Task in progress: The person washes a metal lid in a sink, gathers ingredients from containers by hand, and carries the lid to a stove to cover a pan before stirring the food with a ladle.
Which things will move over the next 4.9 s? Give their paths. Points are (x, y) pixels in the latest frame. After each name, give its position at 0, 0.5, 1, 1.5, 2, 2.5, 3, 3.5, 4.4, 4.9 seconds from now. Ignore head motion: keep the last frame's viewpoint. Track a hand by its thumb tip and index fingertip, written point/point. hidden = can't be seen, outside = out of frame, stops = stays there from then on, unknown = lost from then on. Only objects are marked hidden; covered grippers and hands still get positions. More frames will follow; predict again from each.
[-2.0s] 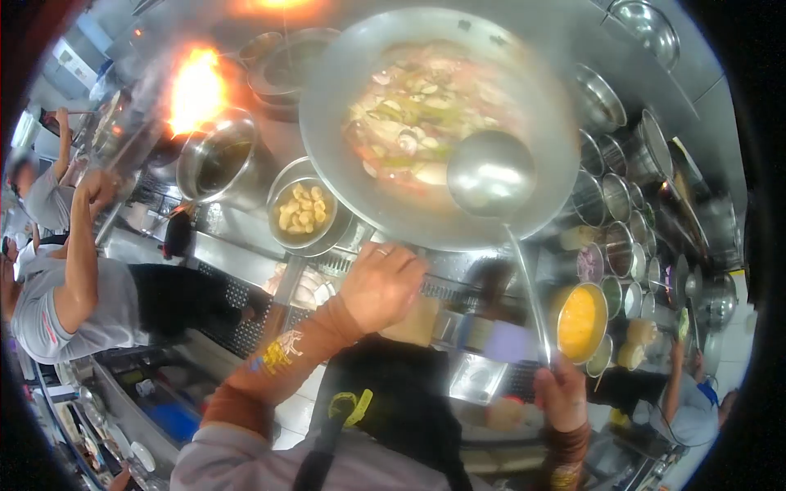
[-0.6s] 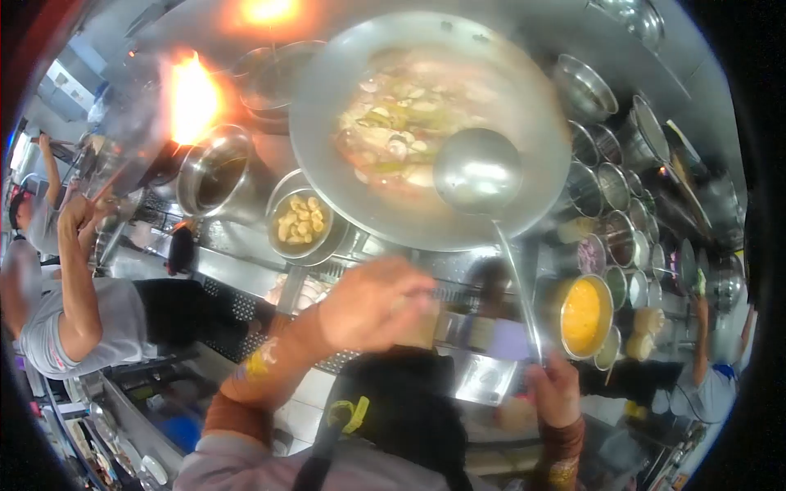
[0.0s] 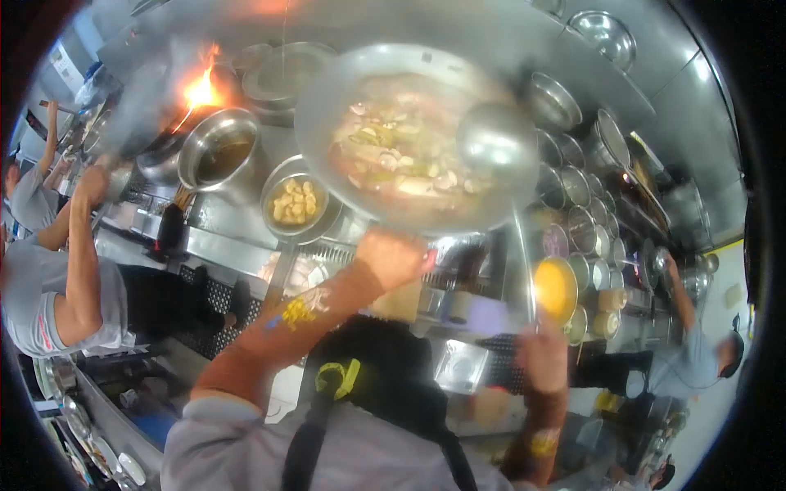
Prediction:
long steel ladle: (510, 188) (480, 122) (465, 163) (618, 151) (626, 222) (621, 221) (619, 232) (613, 237) (609, 247) (605, 241)
small metal seasoning spoon: hidden hidden hidden hidden hidden (633, 259) (647, 284) (630, 280) (622, 275) (615, 283)
left hand: (428, 256)/(411, 254) (416, 249)/(398, 246) (425, 252)/(408, 250) (580, 275)/(579, 260) (607, 266)/(600, 259) (612, 254)/(604, 250) (612, 261)/(602, 256) (604, 267)/(597, 262) (600, 271)/(594, 269) (597, 268)/(590, 265)
right hand: (527, 331)/(531, 307) (491, 287)/(509, 262) (462, 304)/(476, 281) (554, 315)/(551, 294) (639, 271)/(636, 272) (639, 255)/(636, 259) (655, 290)/(652, 291) (638, 289)/(634, 289) (632, 283)/(628, 283) (628, 286)/(623, 289)

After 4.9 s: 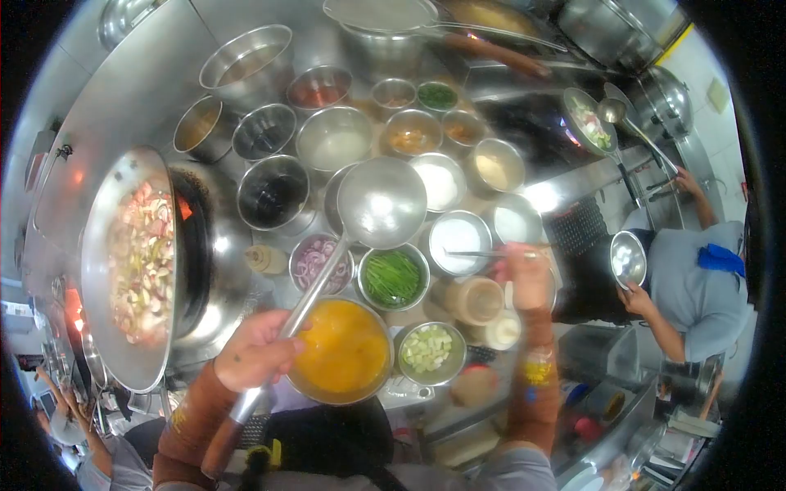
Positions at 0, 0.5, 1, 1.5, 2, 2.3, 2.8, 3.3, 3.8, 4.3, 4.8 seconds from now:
long steel ladle: (346, 242) (360, 246) (363, 253) (331, 253) (244, 325) (208, 335) (265, 350) (63, 381) (55, 347) (63, 343) (60, 337)
small metal seasoning spoon: (479, 254) (486, 247) (501, 242) (502, 253) hidden hidden hidden hidden hidden hidden hidden
left hand: (299, 345)/(308, 328) (306, 351)/(314, 336) (305, 353)/(314, 337) (288, 356)/(298, 341) (235, 405)/(252, 389) (214, 403)/(228, 392) (283, 392)/(280, 395) (84, 408)/(90, 406) (111, 480)/(107, 474) outside (247, 484)/(249, 484)
right hand: (513, 244)/(507, 251) (523, 245)/(517, 250) (544, 247)/(535, 250) (552, 253)/(541, 255) (509, 256)/(504, 258) (537, 256)/(529, 255) (527, 244)/(528, 241) (123, 487)/(125, 454) (59, 348)/(61, 349) (63, 338)/(64, 336) (63, 332)/(64, 329)

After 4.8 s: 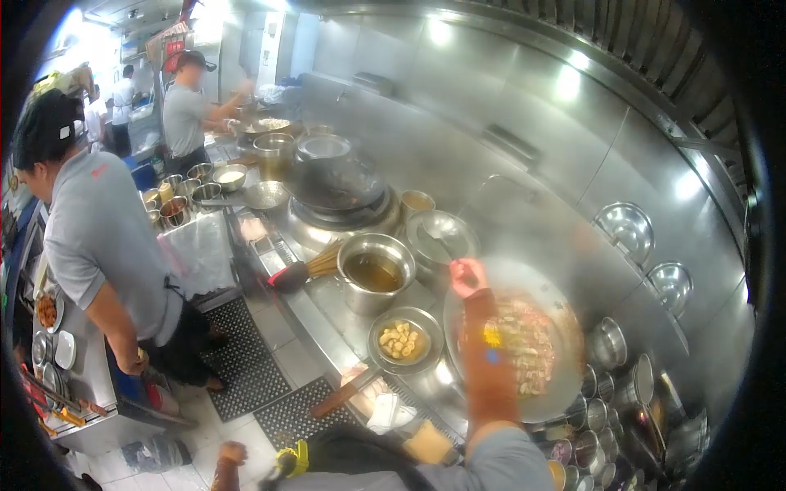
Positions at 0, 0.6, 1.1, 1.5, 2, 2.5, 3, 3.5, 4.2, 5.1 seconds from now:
long steel ladle: (446, 244) (452, 243) (462, 243) (462, 247) (459, 244) (455, 243) (472, 243) (503, 318) (537, 378) (533, 370)
left hand: (245, 449)/(246, 451) (243, 465)/(241, 465) (241, 476)/(239, 472) (242, 455)/(242, 458) (244, 463)/(241, 465) (241, 460)/(240, 461) (235, 452)/(231, 452) (255, 417)/(255, 420) (276, 472)/(274, 470) (283, 445)/(283, 446)
right hand: (463, 260)/(465, 261) (472, 253)/(477, 254) (480, 252)/(484, 254) (481, 255)/(484, 254) (476, 252)/(479, 251) (474, 249)/(478, 249) (495, 260)/(496, 259) (538, 356)/(529, 354) (552, 420)/(545, 419) (558, 415)/(549, 410)

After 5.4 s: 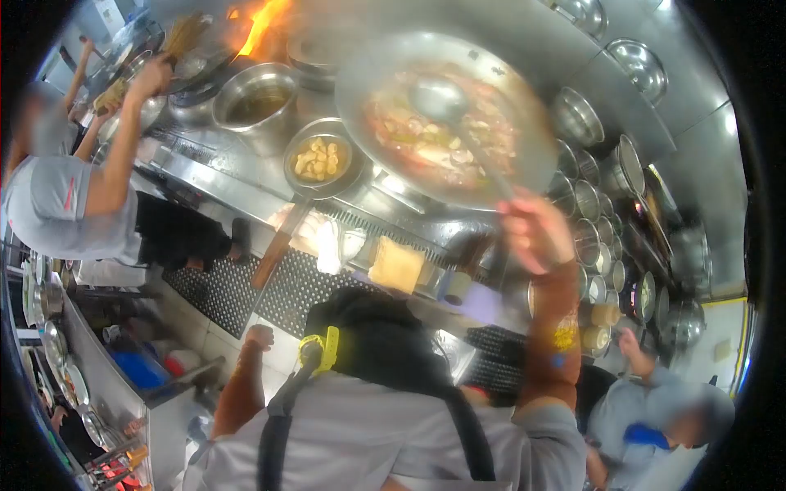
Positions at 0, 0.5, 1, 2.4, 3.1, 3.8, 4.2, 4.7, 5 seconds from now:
long steel ladle: (464, 133) (466, 137) (466, 126) (467, 139) (489, 168) (517, 193) (529, 202) (550, 155) (469, 60)
left hand: (270, 332)/(270, 332) (272, 329)/(273, 329) (272, 332)/(273, 332) (275, 329)/(275, 330) (274, 322)/(274, 325) (274, 315)/(274, 315) (275, 318)/(275, 318) (276, 323)/(276, 321) (268, 346)/(268, 340)
right hand: (522, 199)/(508, 189) (516, 202)/(505, 198) (514, 172)/(502, 180) (514, 205)/(502, 192) (539, 276)/(527, 245) (565, 318)/(555, 286) (582, 331)/(572, 297) (587, 246)/(571, 224) (528, 115)/(517, 109)

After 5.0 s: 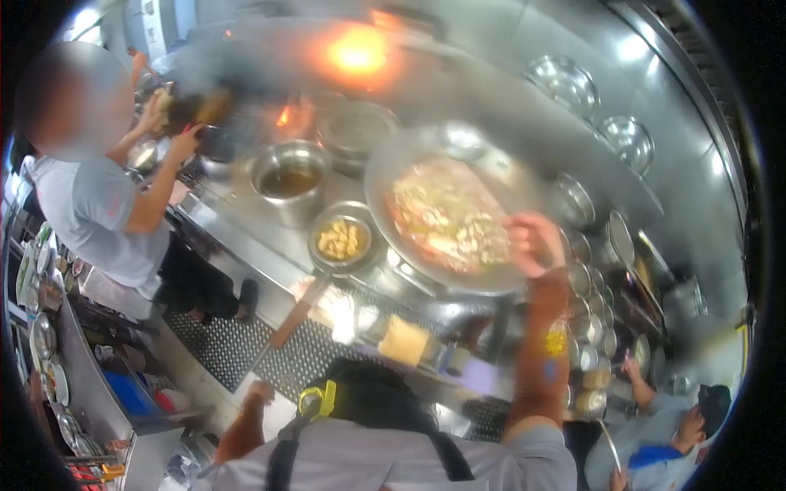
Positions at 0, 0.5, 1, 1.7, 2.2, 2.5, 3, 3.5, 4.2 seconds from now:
long steel ladle: (481, 172) (366, 118) (356, 116) (409, 122) (459, 181) (464, 194) (458, 184) (465, 189) (464, 201)
left hand: (270, 403)/(270, 398) (249, 405)/(245, 405) (246, 398)/(243, 397) (256, 388)/(255, 387) (273, 382)/(274, 384) (294, 390)/(290, 390) (424, 281)/(423, 273) (434, 298)/(435, 275) (438, 298)/(427, 284)
right hand: (524, 217)/(516, 212) (389, 118)/(389, 120) (377, 118)/(378, 119) (455, 140)/(445, 141) (489, 211)/(487, 217) (493, 219)/(492, 223) (488, 220)/(483, 215) (486, 230)/(483, 222) (492, 236)/(489, 233)

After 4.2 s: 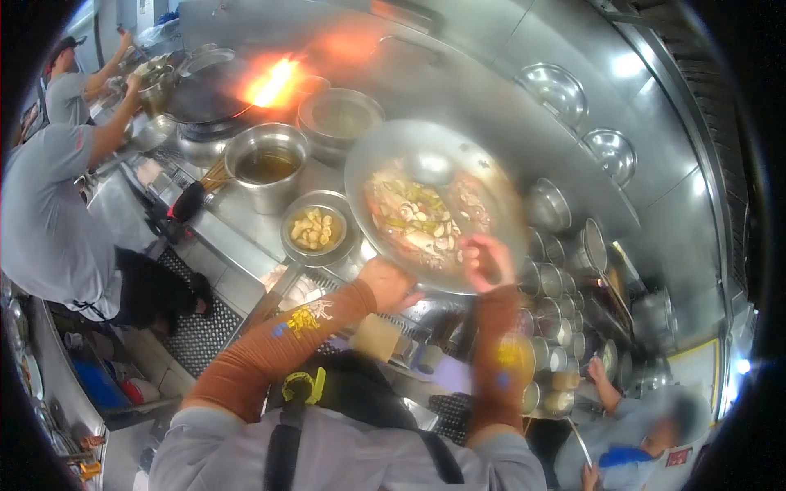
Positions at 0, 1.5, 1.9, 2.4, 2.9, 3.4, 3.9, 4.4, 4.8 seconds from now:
long steel ladle: (450, 200) (490, 213) (501, 226) (508, 255) (519, 277) (517, 290) (479, 247) (536, 167) (507, 202)
left hand: (416, 297)/(406, 282) (282, 368)/(276, 367) (260, 370)/(252, 372) (262, 364)/(256, 363) (262, 373)/(262, 370) (265, 372)/(260, 371) (267, 370)/(264, 370) (260, 387)/(258, 387) (266, 371)/(266, 370)
right hand: (475, 238)/(473, 235) (496, 263)/(495, 247) (505, 288)/(508, 271) (511, 331)/(515, 310) (514, 366)/(524, 341) (518, 401)/(526, 370) (497, 369)/(503, 336) (537, 273)/(547, 242) (495, 277)/(507, 254)

